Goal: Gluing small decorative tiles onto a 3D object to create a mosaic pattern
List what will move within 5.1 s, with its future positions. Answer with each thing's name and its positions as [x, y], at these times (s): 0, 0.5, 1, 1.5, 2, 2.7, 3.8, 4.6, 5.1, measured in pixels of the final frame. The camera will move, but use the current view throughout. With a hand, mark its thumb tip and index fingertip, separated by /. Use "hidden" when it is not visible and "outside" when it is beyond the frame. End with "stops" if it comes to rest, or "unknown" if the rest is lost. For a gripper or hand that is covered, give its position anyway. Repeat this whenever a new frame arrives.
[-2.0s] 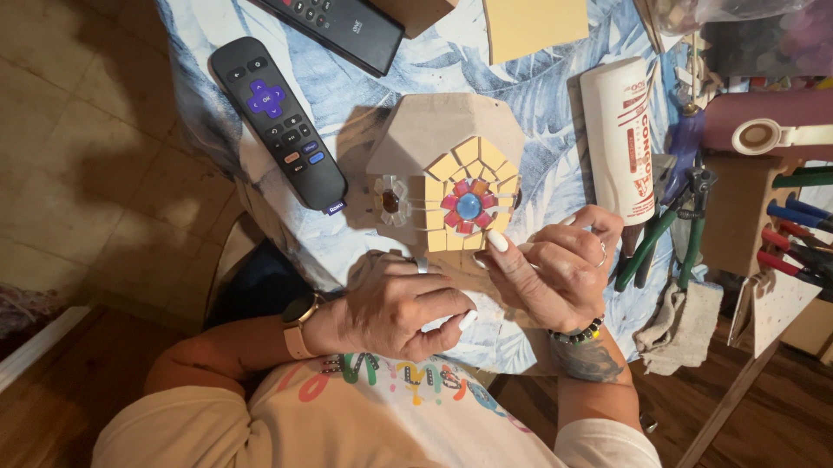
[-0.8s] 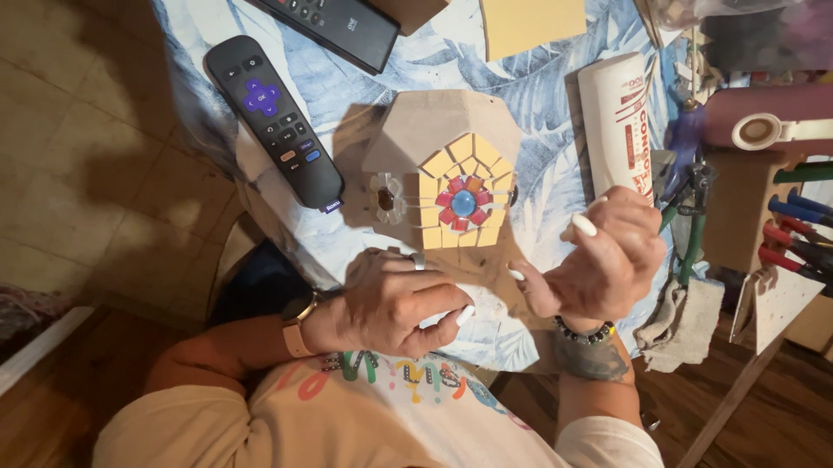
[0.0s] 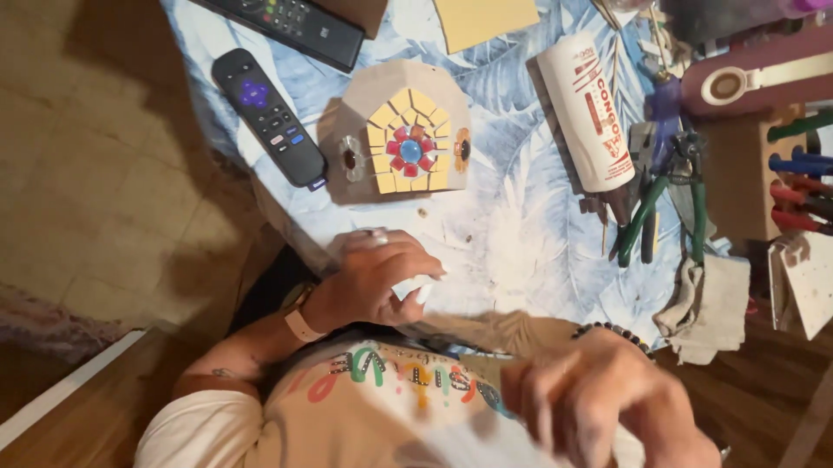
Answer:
left hand: [423, 284]/[435, 273] [391, 259]/[385, 233] [382, 252]/[374, 230] [383, 245]/[377, 226] [384, 240]/[354, 204] [381, 234]/[350, 198] [367, 237]/[343, 200] stops
right hand: outside/[607, 461] [454, 248]/[446, 187] [439, 246]/[428, 193] [438, 240]/[428, 189] [510, 181]/[523, 128] [428, 195]/[505, 159] [401, 202]/[418, 181] [401, 197]/[420, 181] [460, 197]/[492, 139]

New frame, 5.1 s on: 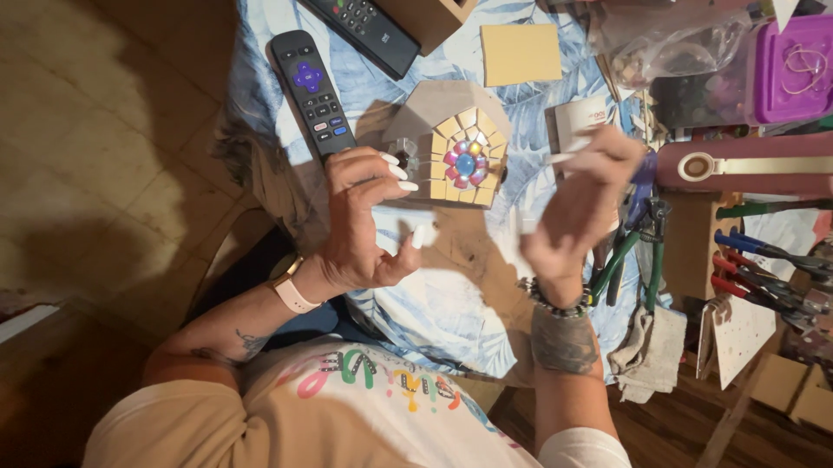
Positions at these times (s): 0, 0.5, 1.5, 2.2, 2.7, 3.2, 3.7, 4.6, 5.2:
left hand: [416, 236]/[406, 193] [419, 245]/[402, 196] [407, 283]/[402, 194] [404, 269]/[398, 193] [399, 265]/[395, 190] stops
right hand: [516, 215]/[555, 169] [716, 243]/[749, 212] [455, 215]/[581, 145] [492, 236]/[517, 200] [467, 219]/[480, 211] [470, 213]/[477, 210] [470, 215]/[477, 211] [469, 215]/[477, 211] [492, 222]/[479, 219]

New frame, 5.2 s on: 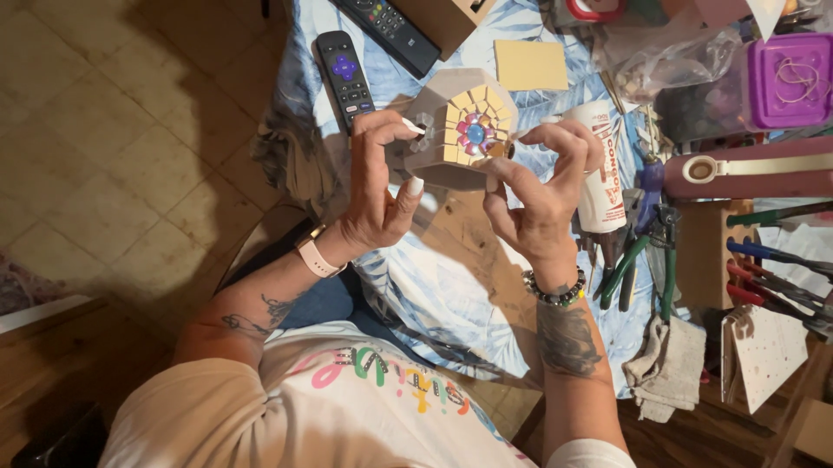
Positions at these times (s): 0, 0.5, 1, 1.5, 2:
right hand: [498, 172]/[486, 165] [496, 170]/[486, 170] [514, 168]/[506, 165] [512, 176]/[507, 176] [510, 176]/[510, 174]

